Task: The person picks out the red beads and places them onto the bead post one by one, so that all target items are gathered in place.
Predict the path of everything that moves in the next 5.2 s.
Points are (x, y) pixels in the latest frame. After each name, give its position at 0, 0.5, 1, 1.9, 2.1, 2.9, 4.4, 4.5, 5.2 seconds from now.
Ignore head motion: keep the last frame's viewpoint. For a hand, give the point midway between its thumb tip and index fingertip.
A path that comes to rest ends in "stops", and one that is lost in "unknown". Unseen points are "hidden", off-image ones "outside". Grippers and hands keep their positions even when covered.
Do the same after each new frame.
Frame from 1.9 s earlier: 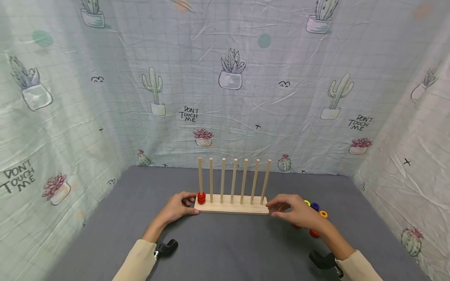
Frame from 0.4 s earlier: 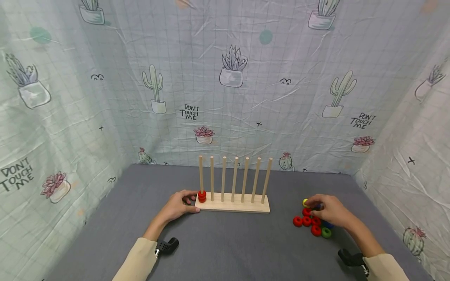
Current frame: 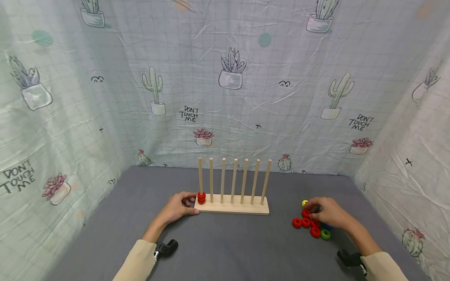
red bead: (306, 213) (306, 214) (306, 212) (296, 207) (293, 206) (279, 207) (255, 203) (253, 203) (240, 199)
right hand: (306, 215) (305, 215) (305, 213) (295, 208) (290, 208) (276, 208) (252, 204) (250, 204) (236, 200)

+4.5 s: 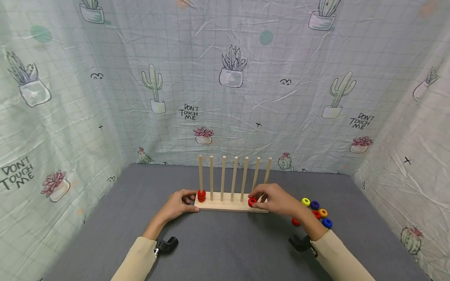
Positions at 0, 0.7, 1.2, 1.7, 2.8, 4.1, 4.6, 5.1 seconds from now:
red bead: (252, 202) (240, 197) (232, 193) (225, 189) (217, 179) (209, 169) (210, 161) (205, 156)
right hand: (250, 203) (236, 199) (228, 196) (222, 191) (213, 181) (205, 171) (205, 163) (202, 157)

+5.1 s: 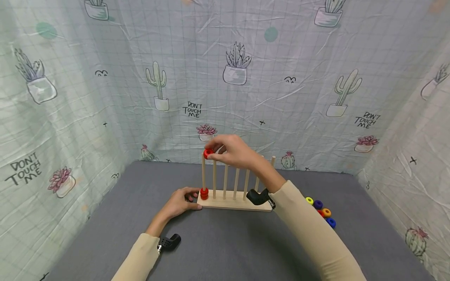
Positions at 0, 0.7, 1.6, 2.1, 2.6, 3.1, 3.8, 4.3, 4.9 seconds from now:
red bead: (208, 154) (204, 149) (203, 153) (203, 153) (204, 188) stops
right hand: (205, 155) (200, 150) (199, 152) (199, 152) (200, 151) (211, 152) (224, 169) (233, 185) (244, 195)

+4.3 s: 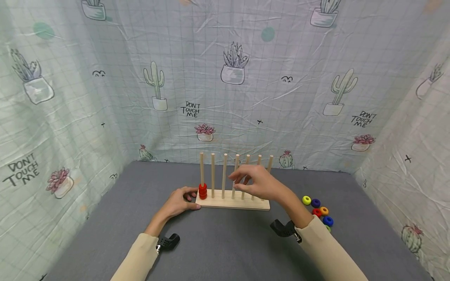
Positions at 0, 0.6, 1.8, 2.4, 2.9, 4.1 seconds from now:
right hand: (230, 184) (242, 194) (275, 200) (290, 212) (293, 217) (293, 217)

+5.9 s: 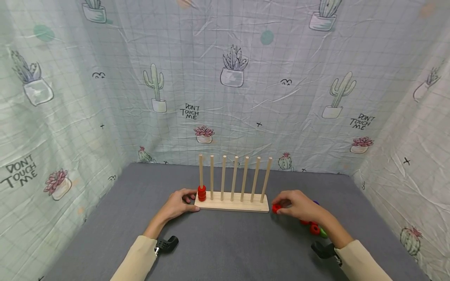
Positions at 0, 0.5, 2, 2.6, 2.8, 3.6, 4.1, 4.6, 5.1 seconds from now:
red bead: (276, 208) (271, 206) (248, 197) (242, 193) (240, 192) (232, 187) (227, 184) (223, 178) (218, 171)
right hand: (274, 210) (268, 207) (245, 199) (239, 196) (237, 195) (229, 190) (225, 185) (220, 180) (215, 174)

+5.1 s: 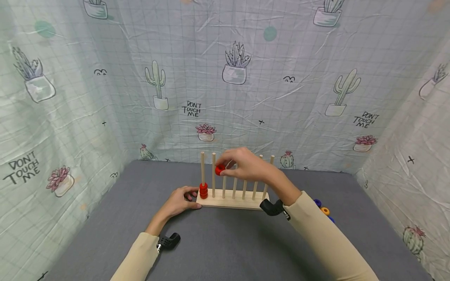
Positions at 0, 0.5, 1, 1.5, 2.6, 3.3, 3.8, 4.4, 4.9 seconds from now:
red bead: (220, 169) (216, 165) (212, 161) (210, 156) (205, 151) (203, 150) stops
right hand: (216, 172) (212, 167) (209, 163) (206, 158) (202, 152) stops

